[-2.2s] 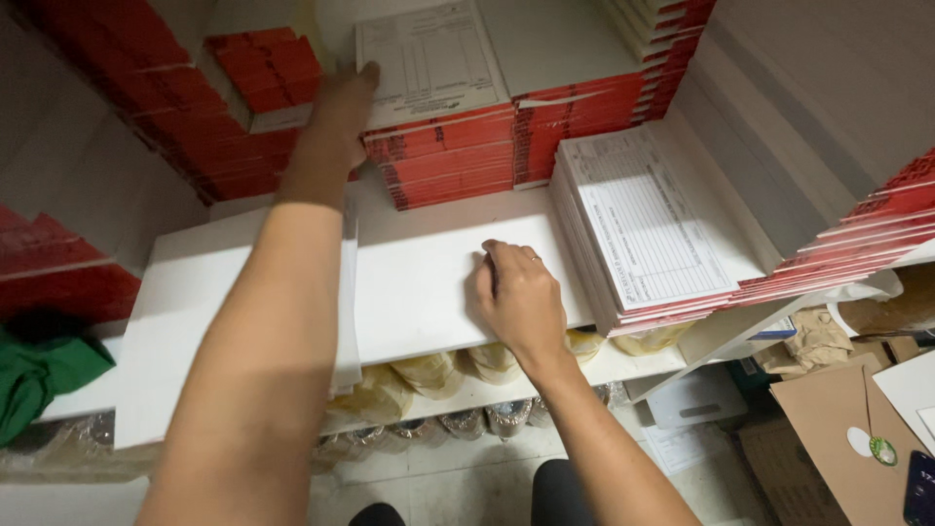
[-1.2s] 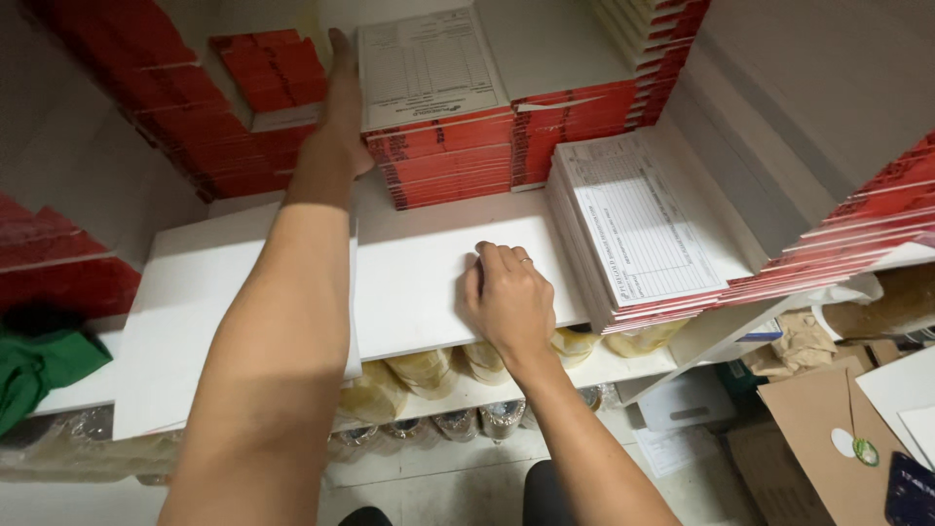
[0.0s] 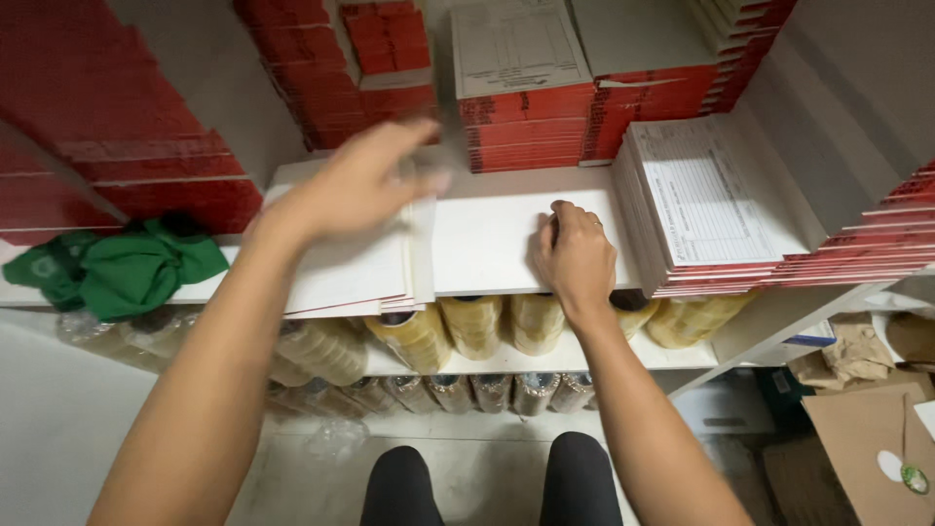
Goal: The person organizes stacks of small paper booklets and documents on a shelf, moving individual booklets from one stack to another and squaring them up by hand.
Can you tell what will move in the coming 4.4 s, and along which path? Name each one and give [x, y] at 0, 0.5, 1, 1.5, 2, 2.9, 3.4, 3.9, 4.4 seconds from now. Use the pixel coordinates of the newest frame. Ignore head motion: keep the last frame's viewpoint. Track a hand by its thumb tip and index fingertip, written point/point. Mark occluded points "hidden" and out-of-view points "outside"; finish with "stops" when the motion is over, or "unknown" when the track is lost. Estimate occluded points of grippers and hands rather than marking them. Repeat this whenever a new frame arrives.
left hand: [447, 191]/[439, 138] [358, 422]/[356, 374] outside outside outside outside/[415, 505] unknown
right hand: [554, 234]/[556, 220] [551, 236]/[554, 220] [537, 230]/[542, 225] [542, 229]/[544, 220] [541, 230]/[542, 220] [535, 232]/[540, 219] [554, 224]/[557, 214] [546, 227]/[550, 218] [538, 239]/[537, 223]

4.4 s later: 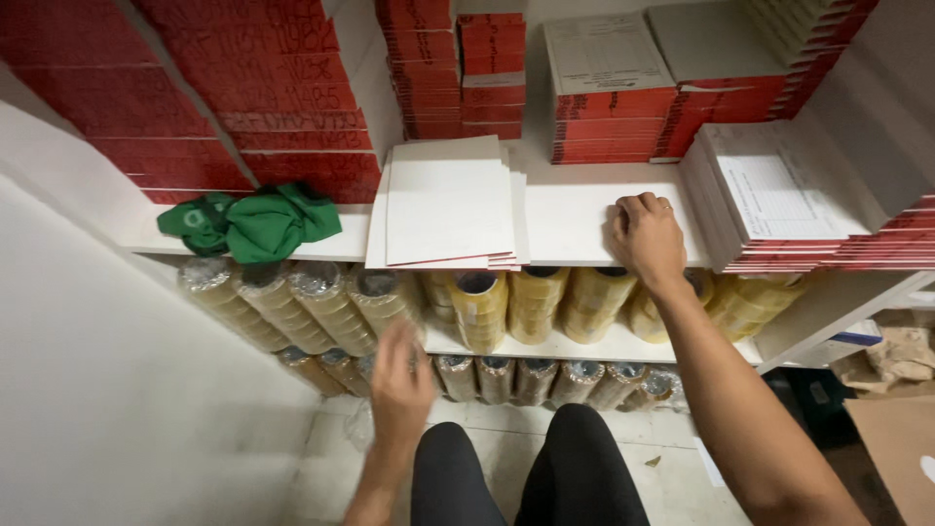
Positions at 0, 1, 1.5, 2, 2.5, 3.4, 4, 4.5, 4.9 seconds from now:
white booklet with red spine: [449, 200] [446, 195] [481, 194] [500, 191] [499, 189] [613, 48] [615, 47] [614, 41] [617, 38]
left hand: [420, 359]/[414, 332] [403, 272]/[407, 252] [462, 283]/[465, 269] [447, 183]/[446, 186] [459, 193]/[453, 188] [454, 181]/[438, 181] [453, 179]/[438, 184] stops
right hand: [622, 223]/[619, 210] [520, 258]/[517, 239] [519, 232]/[527, 230] [530, 232]/[540, 213] [555, 203]/[541, 208] [637, 72]/[640, 82] [628, 77]/[639, 87] [621, 85]/[618, 89] [621, 73]/[620, 86]

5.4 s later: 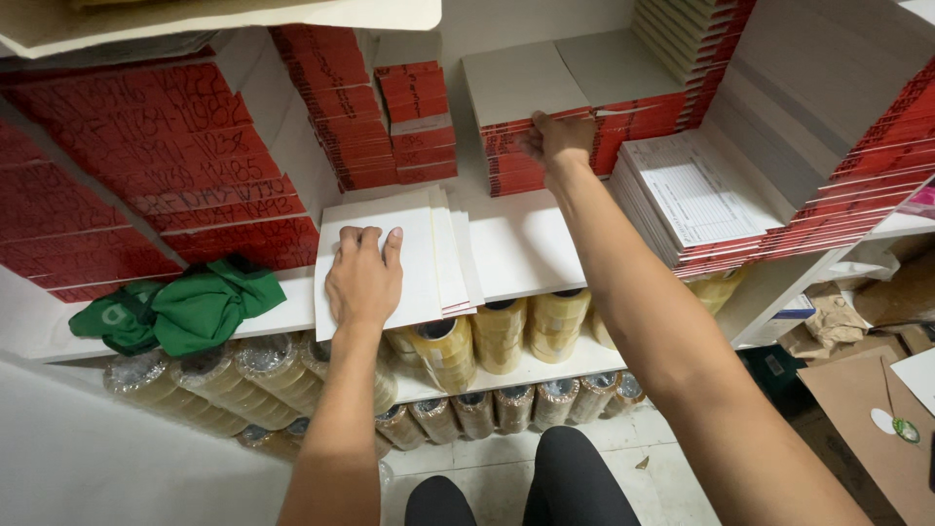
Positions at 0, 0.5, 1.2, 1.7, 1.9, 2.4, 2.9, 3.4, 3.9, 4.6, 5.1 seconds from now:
white booklet with red spine: [397, 269] [397, 269] [376, 265] [394, 264] [397, 261] [442, 194] [534, 86] [528, 85] [544, 73] [528, 77] [528, 77]
left hand: [395, 238]/[381, 245] [398, 244]/[382, 245] [331, 300]/[319, 294] [360, 305]/[322, 298] [375, 304]/[332, 294] [375, 230]/[352, 238] [419, 240]/[401, 239] stops
right hand: [535, 112]/[536, 125] [448, 319]/[464, 300] [457, 310]/[451, 311] [444, 278]/[446, 293] [442, 277]/[442, 285] [489, 239]/[493, 209] [549, 115]/[554, 110] [555, 123]/[577, 124] [567, 115]/[610, 111] [549, 115]/[598, 100] [554, 114]/[596, 98]

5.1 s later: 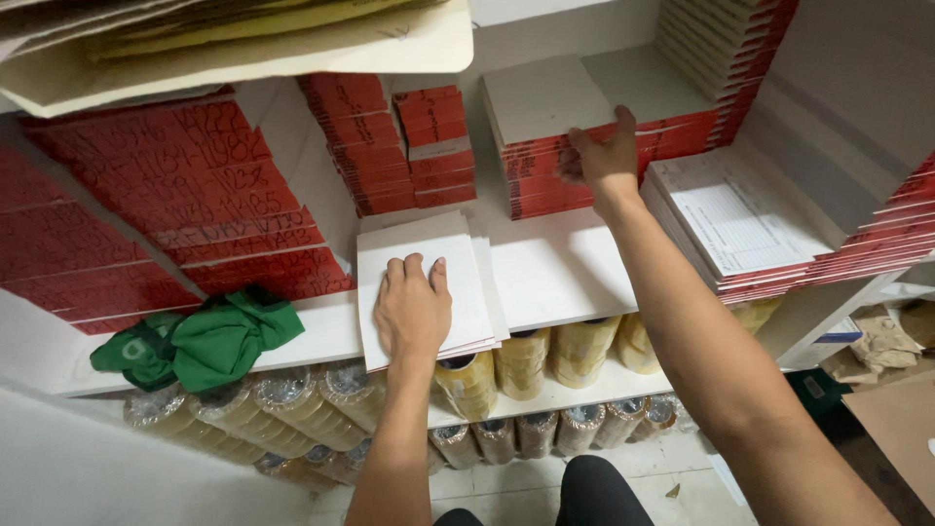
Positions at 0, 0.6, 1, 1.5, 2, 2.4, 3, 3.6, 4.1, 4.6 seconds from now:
white booklet with red spine: [438, 292] [438, 292] [438, 292] [420, 295] [419, 291] [466, 281] [536, 105] [551, 110] [548, 104] [546, 101]
left hand: [441, 271]/[421, 269] [440, 272]/[422, 270] [440, 271]/[421, 272] [373, 325]/[358, 313] [369, 338]/[359, 332] [455, 343]/[439, 340] [505, 250]/[485, 231] [507, 268]/[489, 250] [504, 274]/[493, 264] [504, 274]/[495, 264]
right hand: [576, 136]/[619, 117] [579, 123]/[602, 108] [576, 189]/[589, 193] [491, 343]/[491, 325] [498, 317]/[493, 318] [501, 302]/[505, 277] [566, 143]/[578, 119] [553, 153]/[579, 154] [550, 137]/[618, 130] [554, 139]/[615, 110]

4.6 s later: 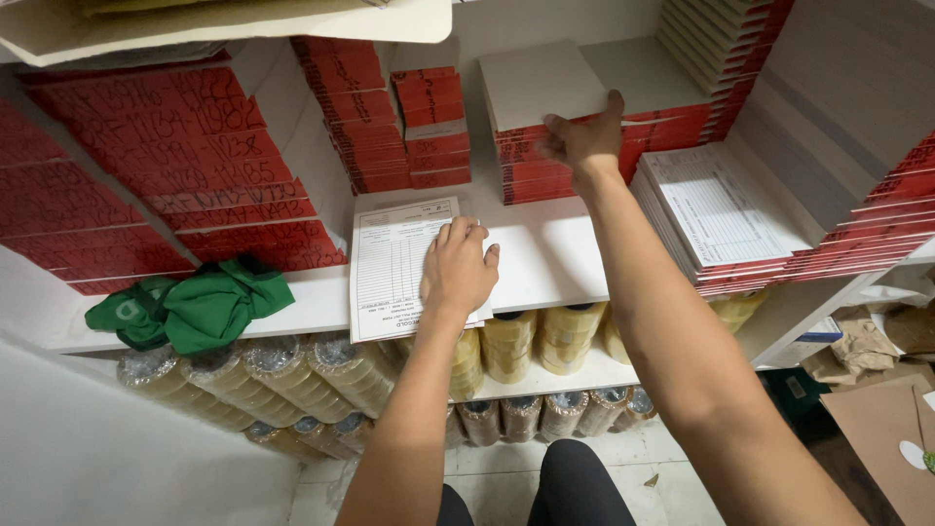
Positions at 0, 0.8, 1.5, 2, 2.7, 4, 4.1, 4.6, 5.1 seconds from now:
printed form booklet with red spine: [409, 272] [409, 272] [404, 292] [435, 287] [560, 104] [537, 79] stops
left hand: [495, 256]/[487, 246] [499, 244]/[483, 240] [365, 293]/[355, 299] [413, 310]/[394, 313] [418, 273]/[400, 265] [418, 278]/[403, 272] stops
right hand: [550, 124]/[613, 98] [558, 132]/[626, 113] [471, 310]/[469, 300] [455, 292]/[476, 277] [577, 128]/[588, 106] [552, 118]/[610, 102] [554, 116]/[609, 101] [485, 134]/[502, 106] [489, 137]/[496, 106]

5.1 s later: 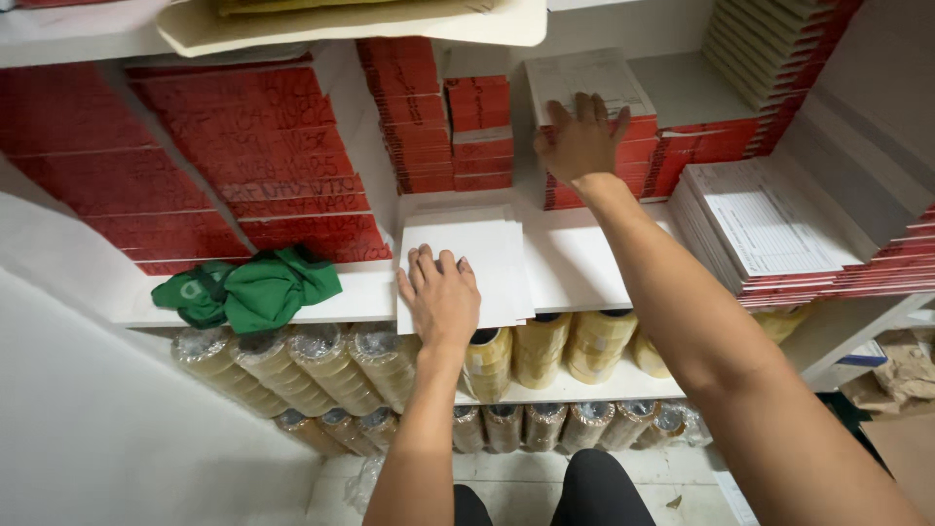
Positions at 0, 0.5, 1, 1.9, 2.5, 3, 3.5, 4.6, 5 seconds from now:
white booklet with red spine: [467, 272] [467, 272] [457, 273] [505, 294] [619, 97] [606, 94] [596, 81] stops
white booklet with red spine: hidden hidden hidden [485, 271] [485, 271] [485, 271] [485, 271] [471, 271] [463, 254]
left hand: [463, 272]/[449, 268] [461, 271]/[447, 266] [419, 307]/[402, 295] [466, 352]/[433, 337] [476, 265]/[464, 256] [476, 265]/[464, 258] [474, 267]/[464, 257] [455, 258]/[450, 247] [440, 275]/[429, 263]
right hand: [537, 139]/[546, 110] [524, 144]/[556, 92] [509, 333]/[509, 327] [553, 315]/[550, 284] [635, 108]/[650, 108] [609, 154]/[605, 136] [605, 120]/[585, 116] [520, 310]/[524, 313] [484, 275]/[501, 263]

